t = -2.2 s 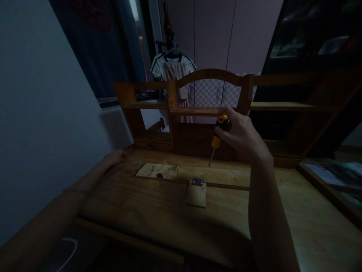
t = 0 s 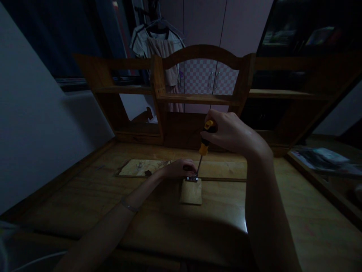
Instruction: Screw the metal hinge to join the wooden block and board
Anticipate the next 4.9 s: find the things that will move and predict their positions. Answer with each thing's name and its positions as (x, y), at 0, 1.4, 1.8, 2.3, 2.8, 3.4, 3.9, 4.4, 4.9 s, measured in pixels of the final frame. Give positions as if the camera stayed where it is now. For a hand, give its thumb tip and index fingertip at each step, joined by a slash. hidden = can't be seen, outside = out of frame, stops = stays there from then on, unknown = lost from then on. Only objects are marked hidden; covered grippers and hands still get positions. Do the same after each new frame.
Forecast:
right hand: (206, 133)/(207, 127) (207, 132)/(209, 127) (206, 134)/(206, 130) (194, 137)/(196, 133) (193, 134)/(194, 134) (195, 135)/(195, 134) (194, 133)/(196, 134) (194, 133)/(195, 131) (195, 135)/(195, 131)

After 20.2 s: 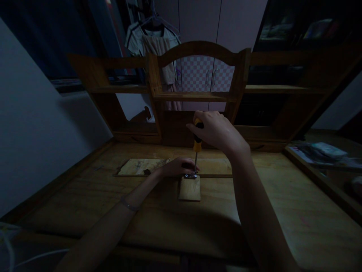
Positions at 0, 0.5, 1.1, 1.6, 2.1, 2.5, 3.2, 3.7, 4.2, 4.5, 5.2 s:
right hand: (192, 125)/(195, 123) (191, 125)/(195, 122) (193, 124)/(195, 119) (192, 126)/(197, 124) (193, 129)/(198, 124) (196, 133)/(195, 123) (191, 129)/(194, 124) (190, 127)/(193, 123) (191, 128)/(193, 122) (194, 129)/(191, 120) (193, 123)/(197, 130)

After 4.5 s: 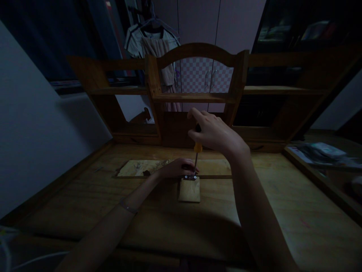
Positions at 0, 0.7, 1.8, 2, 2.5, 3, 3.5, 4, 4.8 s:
right hand: (194, 131)/(190, 121) (192, 124)/(196, 131) (190, 129)/(189, 126) (188, 132)/(188, 124) (191, 129)/(191, 123) (191, 130)/(192, 127) stops

